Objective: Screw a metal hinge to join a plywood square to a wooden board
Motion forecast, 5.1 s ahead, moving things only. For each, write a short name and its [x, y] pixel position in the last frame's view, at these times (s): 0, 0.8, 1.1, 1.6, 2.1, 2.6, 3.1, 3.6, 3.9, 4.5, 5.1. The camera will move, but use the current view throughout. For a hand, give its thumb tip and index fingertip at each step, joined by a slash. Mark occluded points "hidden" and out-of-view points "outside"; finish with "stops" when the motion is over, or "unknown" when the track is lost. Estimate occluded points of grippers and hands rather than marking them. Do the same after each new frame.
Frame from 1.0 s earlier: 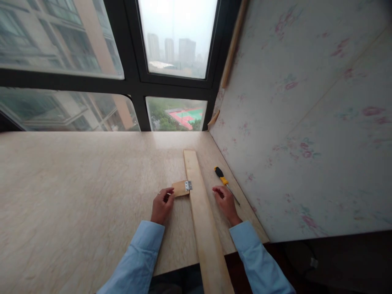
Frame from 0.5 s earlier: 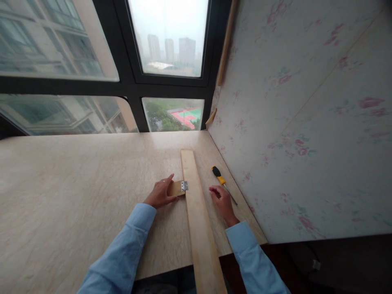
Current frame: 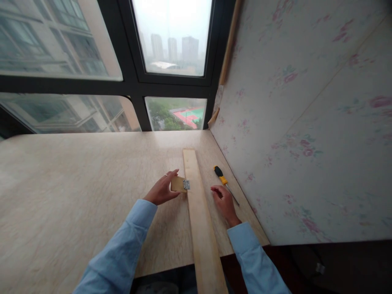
yellow and black screwdriver: [224, 180] [224, 180] [224, 180] [224, 180] [218, 174] [187, 163] [182, 166] [182, 166] [181, 166] [184, 166] [178, 164]
left hand: [179, 192]/[179, 170] [177, 197]/[174, 176] [177, 198]/[174, 179] stops
right hand: [214, 192]/[211, 189] [213, 192]/[211, 190] [213, 192]/[212, 190] [222, 177]/[223, 171] [215, 171]/[216, 171] [184, 165]/[189, 160] [178, 169]/[183, 164] [178, 169]/[182, 163] [177, 169]/[182, 163] [181, 169]/[182, 154] [171, 168]/[182, 150]

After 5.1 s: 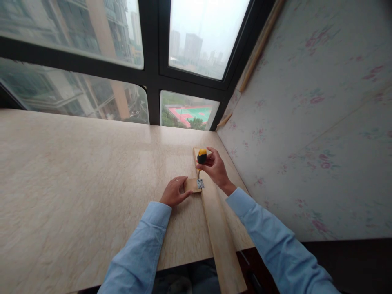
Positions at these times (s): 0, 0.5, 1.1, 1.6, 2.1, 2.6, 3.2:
left hand: [191, 191]/[189, 178] [198, 163]/[194, 149] [203, 161]/[194, 152] [200, 157]/[197, 147] [202, 167]/[199, 152] [191, 193]/[197, 173] [192, 194]/[193, 173]
right hand: [197, 166]/[206, 149] [194, 167]/[194, 152] [194, 172]/[194, 170] [195, 172]/[194, 170] [199, 172]/[196, 172] [202, 171]/[199, 168] [200, 171]/[200, 169]

